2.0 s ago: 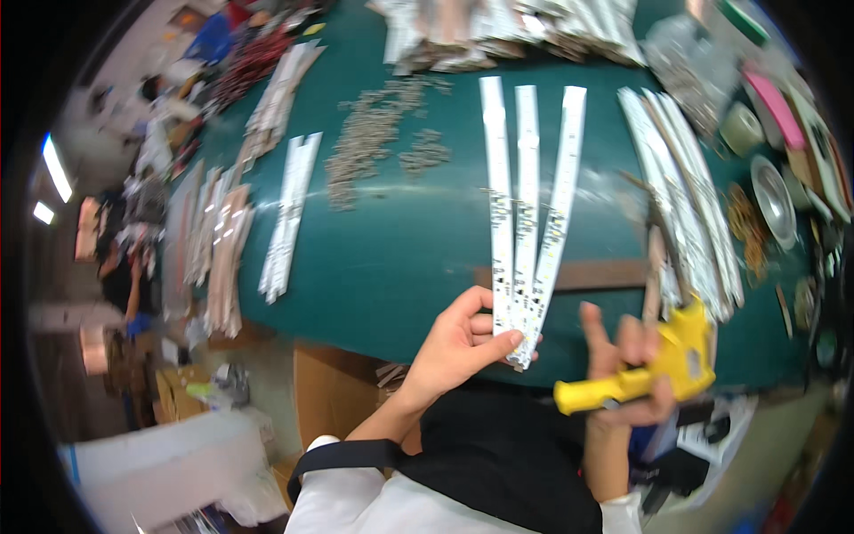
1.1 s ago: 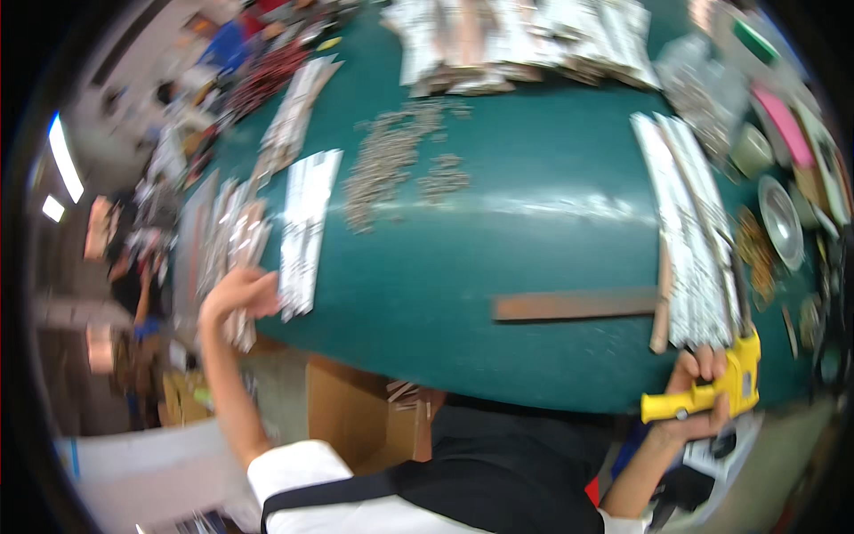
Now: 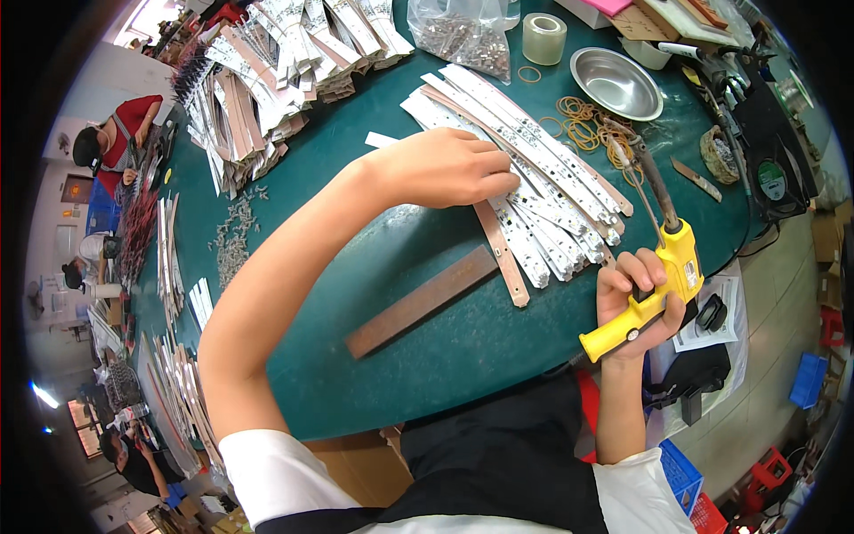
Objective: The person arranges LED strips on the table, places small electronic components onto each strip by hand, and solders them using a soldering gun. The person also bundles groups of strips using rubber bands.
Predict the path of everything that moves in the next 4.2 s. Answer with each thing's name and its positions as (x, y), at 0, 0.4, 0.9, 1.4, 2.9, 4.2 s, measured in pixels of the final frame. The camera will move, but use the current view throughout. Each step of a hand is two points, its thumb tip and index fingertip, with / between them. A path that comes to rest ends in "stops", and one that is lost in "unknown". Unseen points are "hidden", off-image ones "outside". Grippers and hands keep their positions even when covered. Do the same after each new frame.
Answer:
bunch of five white LED strips: (494, 190) (484, 192) (393, 259) (390, 268) (374, 294) (377, 301)
left hand: (480, 187)/(511, 176) (472, 189)/(486, 183) (384, 259)/(396, 255) (390, 268)/(414, 255) (350, 298)/(365, 283) (418, 320)/(418, 252)

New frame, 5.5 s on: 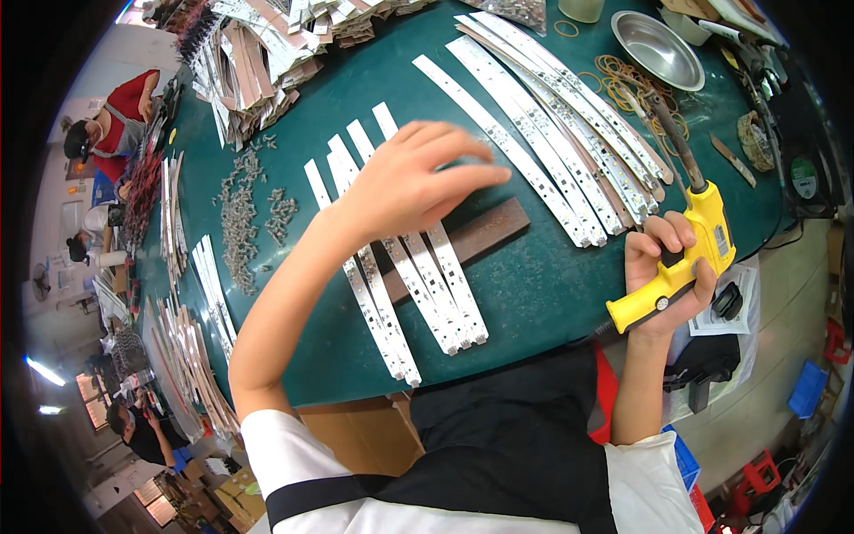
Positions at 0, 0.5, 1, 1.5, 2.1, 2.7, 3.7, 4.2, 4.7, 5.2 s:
yellow soldering gun: (705, 230) (706, 231) (704, 229) (702, 230) (654, 277) (679, 295) (608, 328) (605, 332) (594, 328) (580, 330)
bunch of four white LED strips: (531, 140) (547, 137) (535, 148) (482, 203) (482, 206) (471, 196) stops
left hand: (462, 189)/(499, 176) (524, 140)/(555, 129) (519, 142)/(537, 132) (430, 224)/(503, 207) (482, 214)/(465, 151) (384, 276)/(384, 223) (400, 304)/(377, 243) (420, 331)/(396, 261) (401, 320)/(367, 246) (299, 268)/(284, 228)
right hand: (707, 271)/(697, 223) (708, 269)/(697, 221) (707, 267)/(696, 215) (704, 271)/(693, 221) (640, 323)/(622, 246) (664, 342)/(663, 238) (577, 389)/(599, 245) (568, 397)/(601, 247) (553, 392)/(589, 246) (538, 389)/(575, 248)

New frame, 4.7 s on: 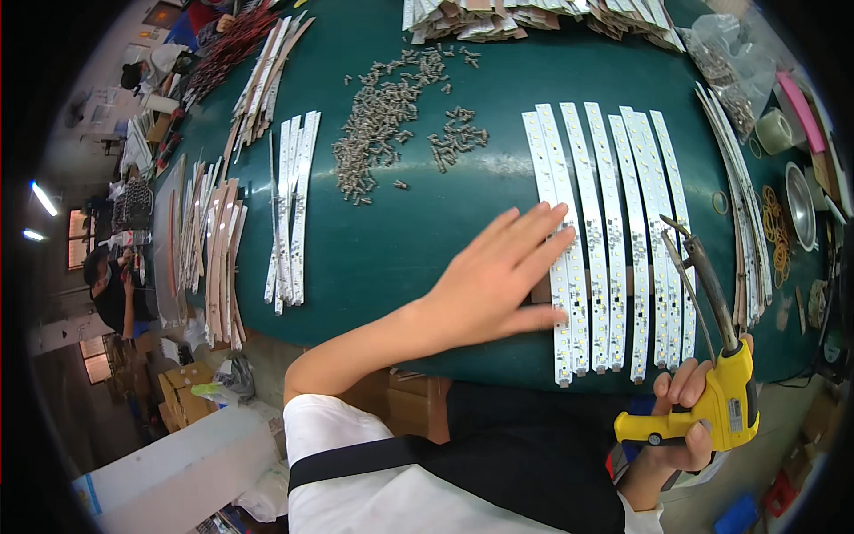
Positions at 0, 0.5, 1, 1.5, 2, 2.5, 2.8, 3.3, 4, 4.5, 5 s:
yellow soldering gun: (729, 391) (722, 390) (720, 386) (717, 382) (712, 383) (681, 374) (669, 372) (661, 368) (654, 354) (662, 353) (696, 360)
small grey electronic component: hidden hidden hidden (469, 126) (469, 118) (546, 225) (546, 232) (549, 232) (541, 231) (541, 231) hidden
left hand: (556, 317)/(570, 231) (439, 204)/(448, 154) (453, 145)/(447, 134) (463, 135)/(458, 120) (453, 126)/(452, 116) (527, 223)/(535, 215) (524, 229)/(536, 222) (525, 232)/(538, 228) stops
right hand: (696, 430)/(735, 330) (689, 425)/(726, 327) (688, 420)/(728, 323) (685, 417)/(720, 318) (683, 413)/(717, 317) (651, 405)/(695, 313) (634, 402)/(676, 314) (622, 397)/(665, 311) (613, 384)/(650, 301) (619, 384)/(657, 302) (651, 385)/(699, 301)

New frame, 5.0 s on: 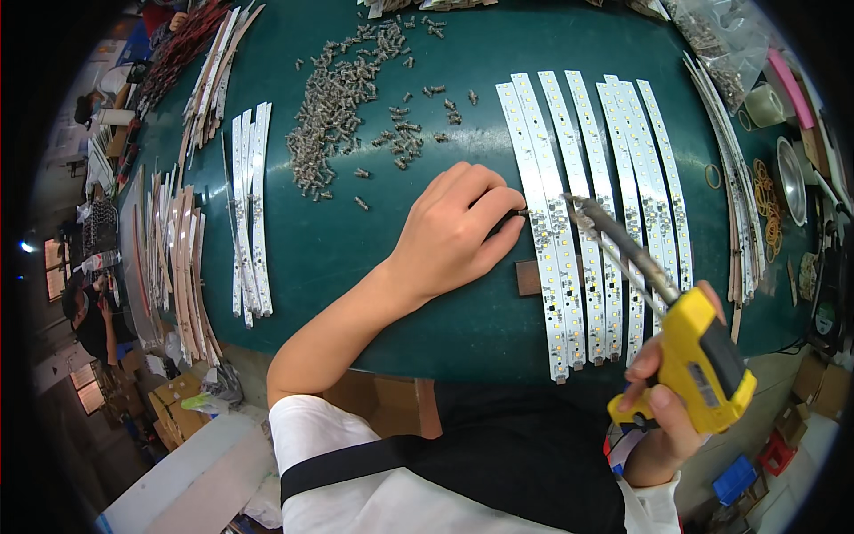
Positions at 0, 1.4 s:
right hand: (654, 383)/(696, 285) (680, 387)/(712, 297)

